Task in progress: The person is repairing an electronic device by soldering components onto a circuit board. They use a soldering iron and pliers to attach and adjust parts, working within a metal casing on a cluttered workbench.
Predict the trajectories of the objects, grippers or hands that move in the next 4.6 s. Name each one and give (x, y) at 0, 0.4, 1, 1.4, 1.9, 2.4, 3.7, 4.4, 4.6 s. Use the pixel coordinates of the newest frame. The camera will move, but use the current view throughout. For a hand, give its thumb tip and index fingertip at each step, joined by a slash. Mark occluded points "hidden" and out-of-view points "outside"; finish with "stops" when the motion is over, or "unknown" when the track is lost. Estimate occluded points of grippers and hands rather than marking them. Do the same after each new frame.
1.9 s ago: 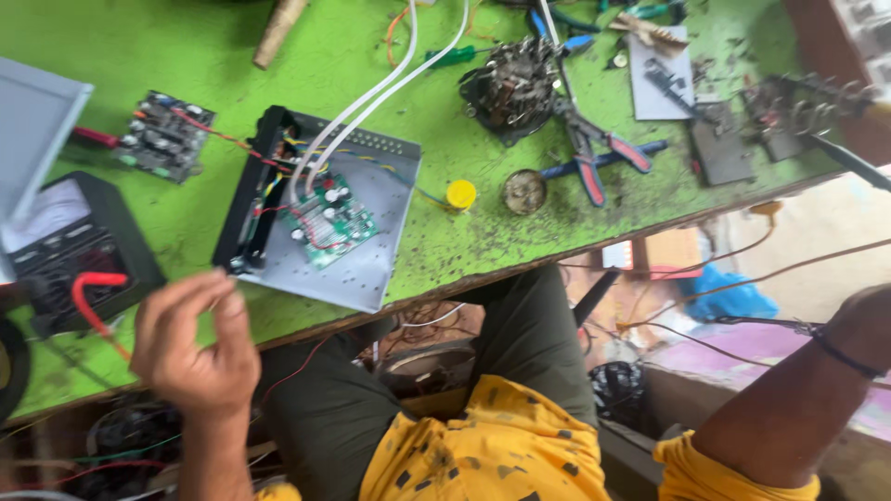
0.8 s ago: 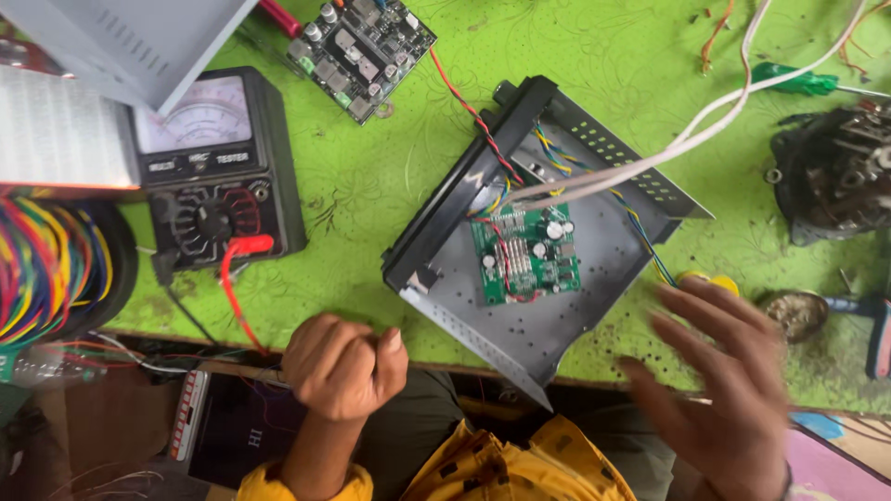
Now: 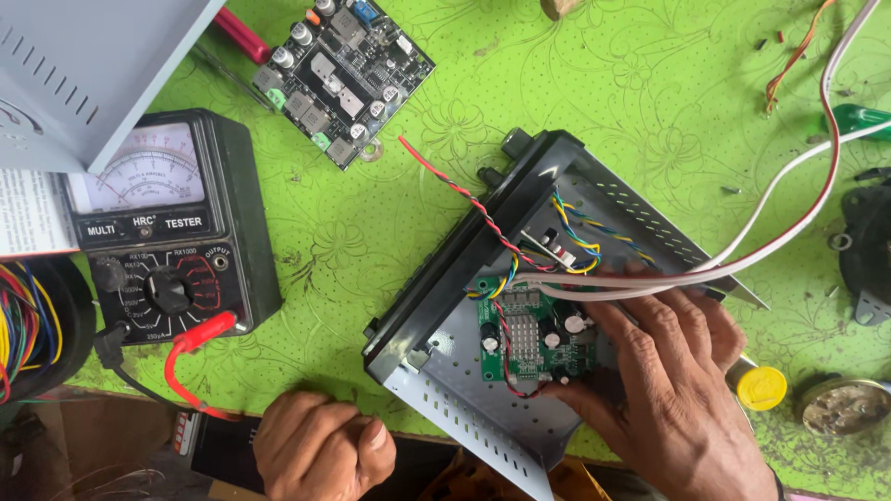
twisted yellow, blue and green wires: (621, 239) (621, 239) (621, 239) (621, 239) (606, 170) (643, 197) (570, 350) (593, 280) (559, 283)
left hand: (374, 411)/(348, 434) (376, 415)/(349, 437) (403, 365)/(370, 399) (441, 365)/(422, 348) (490, 244)/(496, 208) (501, 233)/(508, 204) (488, 328)/(491, 333) (560, 295)/(573, 269) (514, 232)/(540, 213)
right hand: (555, 396)/(594, 289) (549, 418)/(594, 307) (540, 387)/(636, 319) (538, 375)/(620, 307) (625, 187)/(621, 175) (723, 227)/(701, 202) (594, 389)/(601, 375) (599, 297)/(588, 283) (617, 336)/(590, 318)

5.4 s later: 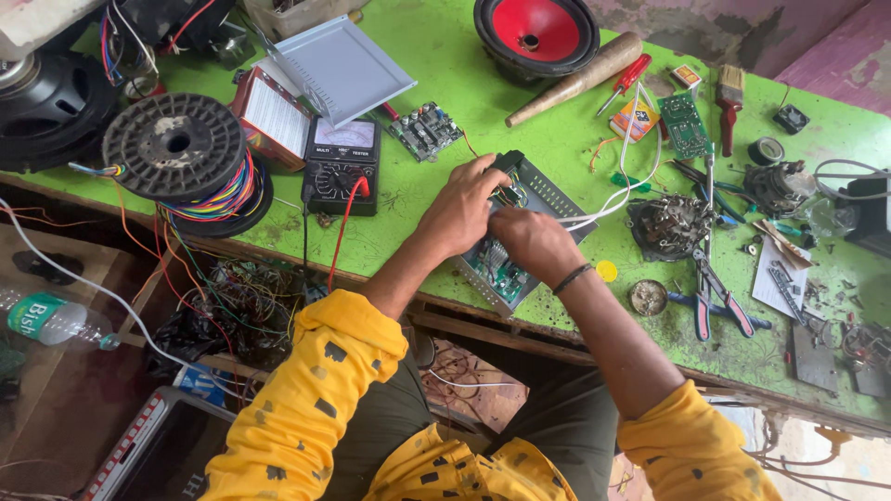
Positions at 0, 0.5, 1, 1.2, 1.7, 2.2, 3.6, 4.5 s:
twisted yellow, blue and green wires: (496, 206) (511, 199) (545, 217) (565, 209) (534, 251) (553, 228) (494, 252) (498, 257)
left hand: (483, 203)/(506, 179) (494, 197)/(505, 180) (490, 202)/(505, 182) (488, 200)/(504, 175) (490, 200)/(507, 165) (488, 208)/(508, 180) (474, 254)/(479, 252) (494, 261)/(493, 251)
right hand: (506, 231)/(496, 231) (523, 225)/(515, 222) (532, 212)/(525, 207) (560, 191)/(557, 189) (525, 230)/(515, 218) (562, 217)/(551, 212) (523, 269)/(514, 230) (504, 273)/(504, 259)

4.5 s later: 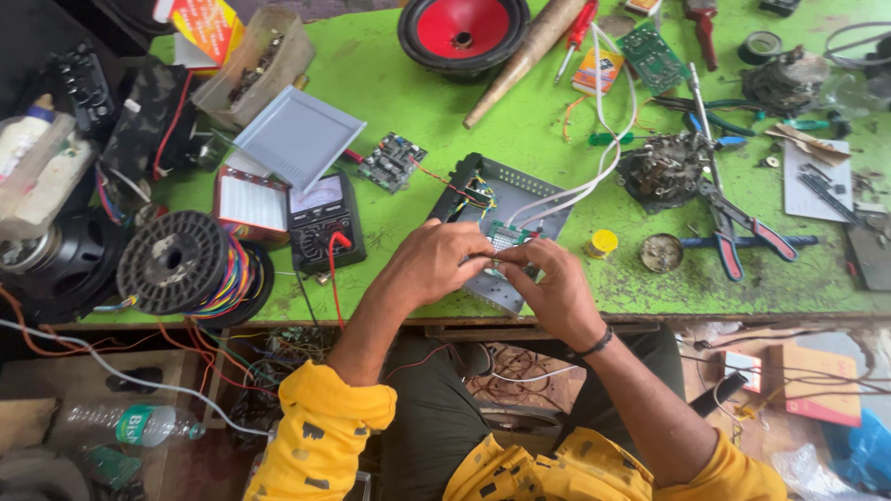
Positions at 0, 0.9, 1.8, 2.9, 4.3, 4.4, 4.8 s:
pink and black handled cutting pliers: (732, 223) (766, 209) (596, 287) (582, 304) (569, 316) stops
twisted yellow, blue and green wires: (494, 257) (575, 227) (582, 233) (572, 260) (558, 273) stops
left hand: (488, 264)/(486, 254) (572, 233)/(567, 225) (582, 240)/(572, 236) (567, 265)/(562, 263) (551, 282)/(550, 280) stops
right hand: (505, 271)/(502, 258) (749, 232)/(784, 197) (580, 332)/(575, 271) (570, 318)/(559, 305) (555, 330)/(556, 333) (559, 326)/(561, 332) (549, 327)/(555, 333)

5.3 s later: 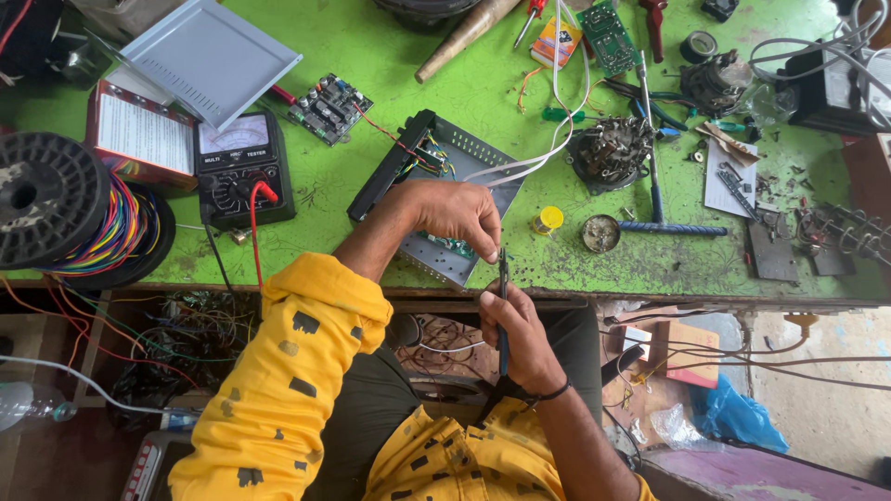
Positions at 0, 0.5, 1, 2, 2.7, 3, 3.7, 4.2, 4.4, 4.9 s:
pink and black handled cutting pliers: (503, 292) (507, 291) (507, 292) (528, 293) (659, 183) stops
twisted yellow, blue and green wires: (498, 256) (499, 257) (497, 258) (506, 262) (486, 230) (484, 216) (480, 182) (473, 172) (481, 182) (470, 183)
left hand: (489, 261)/(490, 254) (491, 263)/(491, 254) (487, 264)/(488, 257) (496, 261)/(498, 253) (460, 181)/(485, 174) (465, 176)/(476, 176) (455, 165)/(459, 168) (458, 174)/(455, 136) (468, 172)/(477, 167) (458, 179)/(466, 176)
right hand: (489, 296)/(490, 301) (489, 305)/(490, 306) (491, 301)/(495, 307) (520, 289)/(522, 308) (584, 182)/(608, 161) (490, 220)/(484, 190) (487, 192)/(492, 194) (491, 175)/(487, 205) (482, 183)/(480, 201) (471, 188)/(472, 205)

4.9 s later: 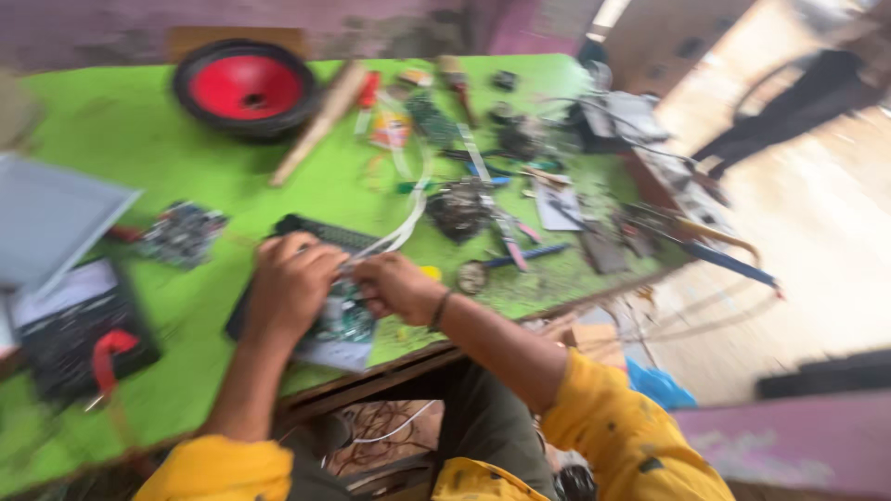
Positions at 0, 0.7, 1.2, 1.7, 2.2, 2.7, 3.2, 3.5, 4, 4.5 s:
twisted yellow, blue and green wires: (348, 267) (353, 273) (361, 279) (363, 283) (364, 294) (379, 298) (368, 305) stops
left hand: (335, 267)/(342, 262) (335, 273)/(348, 264) (350, 273)/(358, 260) (354, 276)/(360, 273) (351, 287)/(362, 285) (349, 292)/(359, 287) (353, 305)/(366, 294) (342, 315)/(356, 309) (349, 318)/(356, 309) (219, 254)/(225, 248)
right hand: (351, 271)/(357, 287) (363, 297)/(368, 275) (371, 274)/(368, 295) (372, 282)/(382, 291) (371, 307)/(379, 294) (377, 309)/(379, 291) (374, 305)/(369, 316) (376, 322)/(381, 329) (384, 309)/(380, 336) (491, 250)/(519, 208)

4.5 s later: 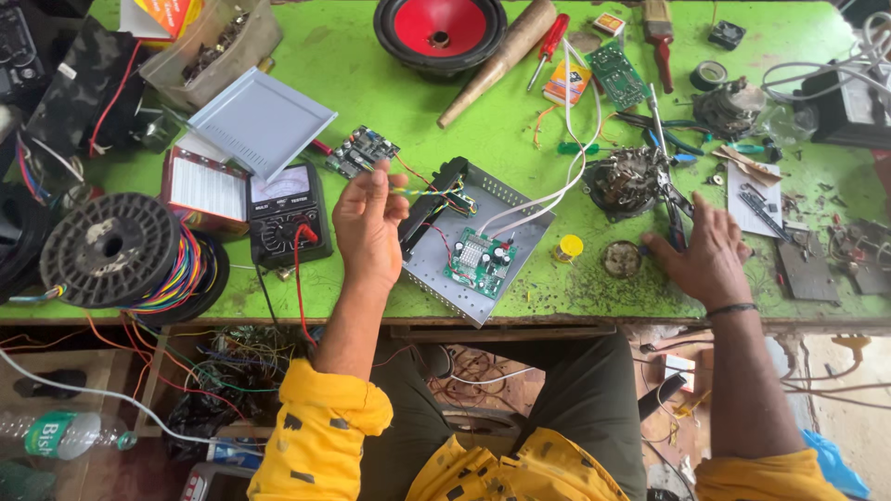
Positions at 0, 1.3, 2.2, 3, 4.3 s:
pink and black handled cutting pliers: (675, 212) (550, 291) (542, 286) (542, 291) (605, 303)
twisted yellow, blue and green wires: (503, 264) (516, 250) (514, 255) (514, 255) (497, 246)
left hand: (389, 180)/(394, 176) (515, 254)/(506, 256) (517, 257)/(515, 255) (515, 259)/(511, 258) (513, 264)/(501, 222)
right hand: (651, 236)/(703, 195) (530, 314)/(552, 289) (528, 309)/(545, 279) (528, 311)/(544, 299) (572, 311)/(572, 307)

